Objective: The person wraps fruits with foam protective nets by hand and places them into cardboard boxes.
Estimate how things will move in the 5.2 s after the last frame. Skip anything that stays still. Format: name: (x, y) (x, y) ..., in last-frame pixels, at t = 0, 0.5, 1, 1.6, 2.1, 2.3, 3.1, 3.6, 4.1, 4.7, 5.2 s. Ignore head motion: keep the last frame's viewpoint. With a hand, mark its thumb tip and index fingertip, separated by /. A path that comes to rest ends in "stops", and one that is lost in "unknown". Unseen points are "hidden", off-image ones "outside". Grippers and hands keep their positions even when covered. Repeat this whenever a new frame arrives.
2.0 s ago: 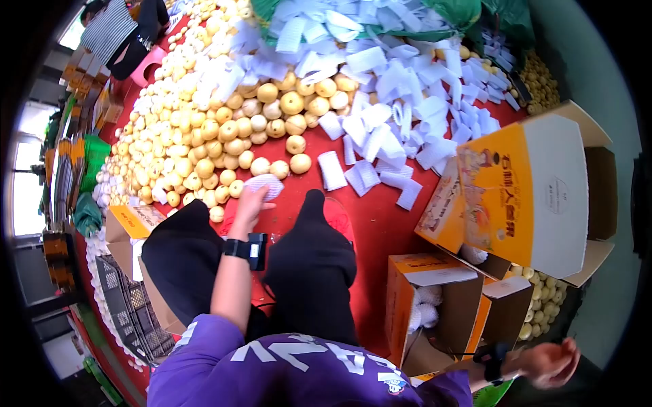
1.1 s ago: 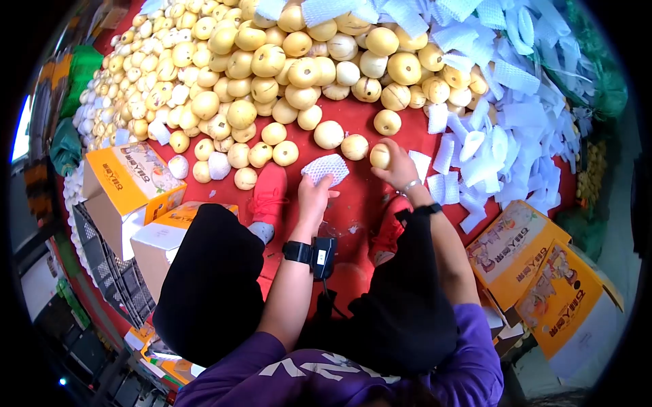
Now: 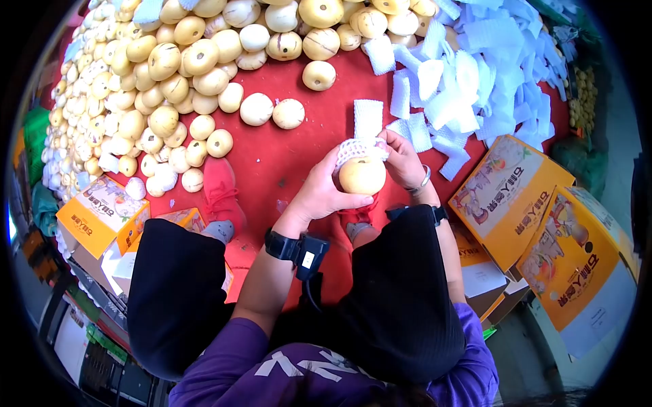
pale yellow pepino fruit: (362, 174) (360, 170) (412, 158) (387, 161) (368, 171) (344, 153) (459, 306) hidden hidden hidden hidden
pale yellow pepino fruit: (288, 113) (288, 113) (288, 113) (288, 113) (288, 113) (288, 113) (288, 113) (288, 113) (288, 113) (339, 139) (343, 154)
white foam net sleeve: (360, 153) (361, 169) (411, 164) (387, 166) (370, 173) (345, 155) (459, 306) hidden hidden hidden hidden
white foam net sleeve: hidden hidden (344, 152) (347, 133) (364, 167) (346, 153) (459, 306) hidden hidden hidden hidden
white foam net sleeve: (368, 120) (368, 120) (368, 120) (368, 120) (368, 120) (368, 120) (340, 131) (367, 183) (298, 154) (296, 118) (355, 138)
left hand: (371, 198)/(361, 148) (356, 159)/(357, 178) (355, 129)/(362, 121) (367, 170)/(362, 127) (344, 174)/(368, 150) (353, 163)/(334, 132) (346, 136)/(349, 109) (381, 182)/(380, 171) (284, 145)/(298, 139) (319, 170)/(308, 113) (325, 160)/(349, 134)
right hand: (377, 144)/(373, 146) (354, 187)/(360, 146) (431, 165)/(410, 124) (393, 157)/(386, 128) (379, 141)/(366, 151) (362, 155)/(376, 158) (471, 304)/(466, 300) (427, 191)/(431, 166) (294, 131)/(299, 118) (356, 110)/(312, 139) (364, 116)/(350, 129)

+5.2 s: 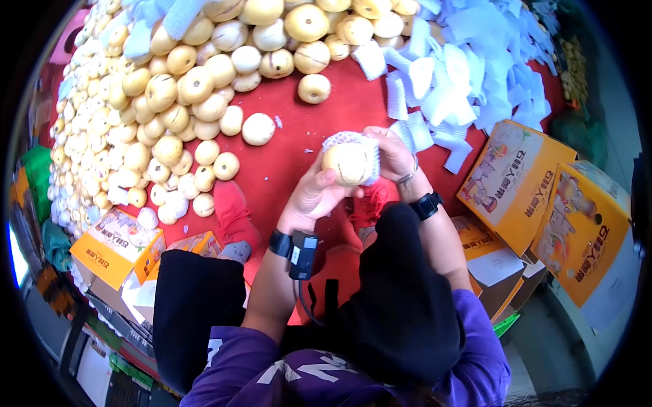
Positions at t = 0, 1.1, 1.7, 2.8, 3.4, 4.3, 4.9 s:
pale yellow pepino fruit: (347, 163) (425, 170) (379, 161) (489, 206) hidden hidden hidden
pale yellow pepino fruit: (258, 129) (258, 129) (258, 129) (258, 129) (272, 129) (324, 126) (323, 128)
white foam net sleeve: (357, 146) (442, 171) (385, 162) (488, 207) hidden hidden hidden
white foam net sleeve: hidden (383, 185) (376, 150) (489, 206) hidden hidden hidden
white foam net sleeve: hidden hidden hidden hidden hidden (437, 134) (369, 190)
left hand: (331, 171)/(351, 143) (390, 140)/(396, 155) (379, 188)/(381, 146) (317, 144)/(295, 129) (282, 140)/(274, 112) (331, 144)/(335, 119) (355, 182)/(352, 182)
right hand: (362, 124)/(351, 138) (460, 174)/(419, 121) (404, 127)/(370, 135) (491, 216)/(500, 192) (511, 284)/(511, 280) (445, 136)/(462, 117) (368, 166)/(362, 167)

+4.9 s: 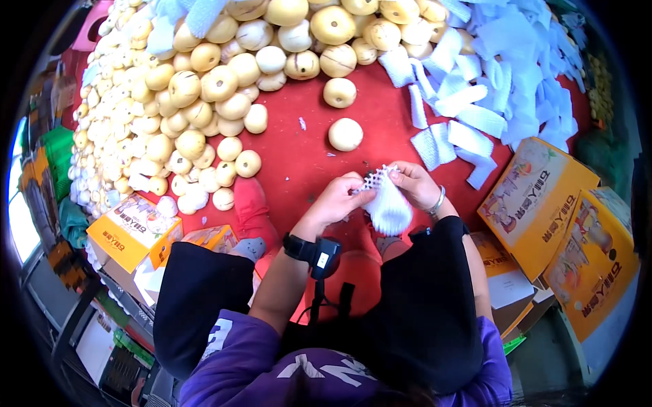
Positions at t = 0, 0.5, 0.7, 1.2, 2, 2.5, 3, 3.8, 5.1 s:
pale yellow pepino fruit: (345, 134) (346, 137) (354, 158) (380, 172) (473, 179) (409, 211) (354, 187) (144, 367) hidden
white foam net sleeve: (387, 201) (282, 136) (339, 131) (387, 150) (464, 185) (415, 208) (362, 181) (143, 357) hidden
white foam net sleeve: hidden hidden hidden hidden (425, 150) (406, 197) (362, 181) (140, 358) hidden
left hand: (374, 192)/(370, 191) (295, 169)/(294, 146) (364, 187)/(358, 145) (383, 186)/(374, 146) (432, 146)/(439, 107) (365, 181)/(397, 189) (346, 234)/(350, 178) (177, 366)/(113, 343) unknown
right hand: (388, 177)/(382, 177) (344, 148)/(344, 125) (378, 127)/(357, 159) (408, 151)/(414, 157) (475, 199)/(487, 129) (443, 186)/(402, 144) (393, 139)/(369, 136) (168, 400)/(159, 378) (471, 167)/(470, 163)

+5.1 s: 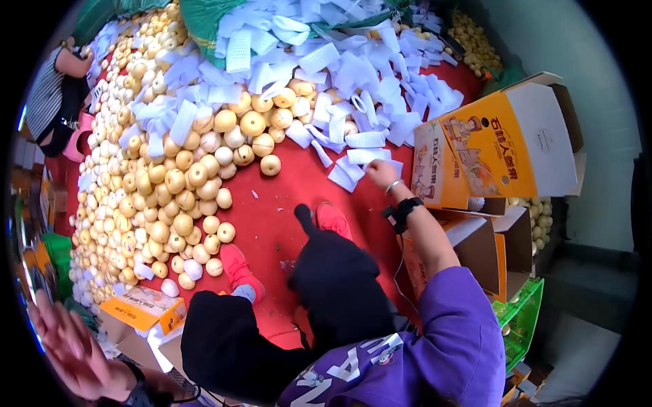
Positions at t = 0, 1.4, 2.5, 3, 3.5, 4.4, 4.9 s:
pale yellow pepino fruit: hidden (322, 156) (316, 172) (324, 162) (454, 263) (445, 372) (409, 351)
white foam net sleeve: hidden (286, 194) (292, 192) (289, 215) (421, 246) (416, 390) (418, 342)
right hand: (368, 169)/(368, 168) (339, 145)/(313, 147) (318, 164)/(311, 168) (319, 165)/(323, 157) (459, 273)/(440, 239) (461, 371)/(426, 361) (440, 352)/(437, 308)

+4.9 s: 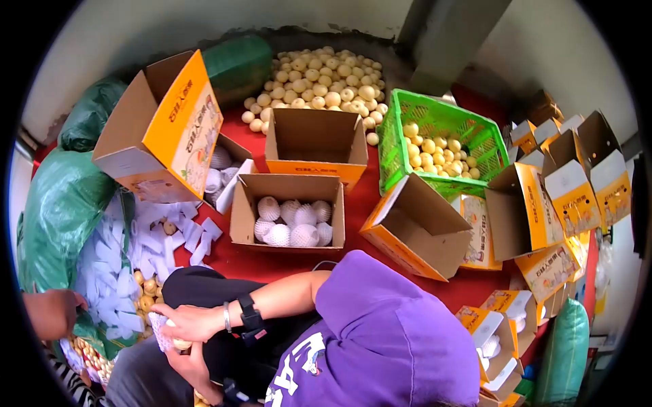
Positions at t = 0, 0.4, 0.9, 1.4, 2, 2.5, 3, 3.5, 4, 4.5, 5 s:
pale yellow pepino fruit: (178, 337) (182, 356) (182, 361) (180, 340) (183, 340) (176, 323) (175, 313) (177, 310) (168, 325) (177, 333) (185, 341)
white foam net sleeve: (162, 331) (174, 350) (182, 361) (179, 340) (182, 340) (176, 323) (176, 314) (178, 311) (168, 325) (177, 333) (185, 341)
left hand: (188, 343)/(164, 330) (189, 369)/(166, 338) (185, 355)/(172, 345) (180, 352)/(174, 337) (182, 351)/(178, 337) (167, 368)/(163, 354) unknown
right hand: (163, 327)/(155, 308) (172, 337)/(174, 343) (199, 369)/(166, 366) (189, 353)/(161, 336) (190, 353)/(163, 335) (182, 333)/(163, 310) (176, 319)/(162, 296) (180, 317)/(164, 293) (175, 346)/(157, 322) (186, 362)/(162, 341) (186, 359)/(162, 338)

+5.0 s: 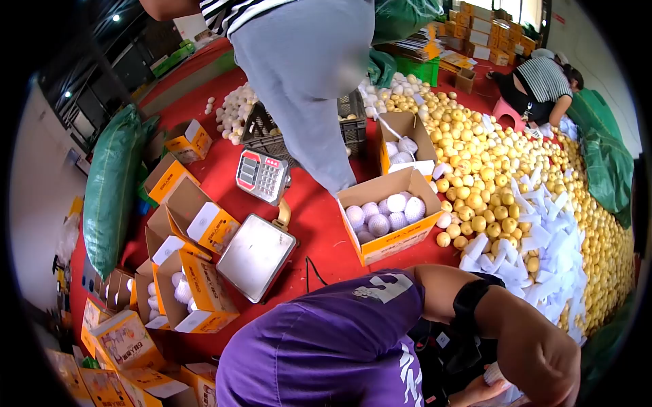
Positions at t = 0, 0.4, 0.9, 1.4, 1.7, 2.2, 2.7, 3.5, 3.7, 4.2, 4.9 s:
pale yellow pepino fruit: (496, 374) (502, 360) (503, 360) (503, 361) (503, 362) (501, 366) (502, 367) (507, 374) (508, 378) (519, 356) (512, 330)
white foam net sleeve: (496, 374) (502, 360) (503, 360) (503, 361) (503, 362) (501, 366) (502, 367) (506, 374) (507, 378) (518, 356) (511, 330)
right hand: (498, 367)/(518, 355) (500, 368)/(521, 353) (502, 372)/(522, 355) (506, 369)/(521, 355) (506, 370)/(521, 355) (505, 374)/(520, 359) (506, 376)/(521, 361) (504, 384)/(519, 371) (507, 390)/(521, 374) (518, 364)/(527, 354) (508, 332)/(520, 327)

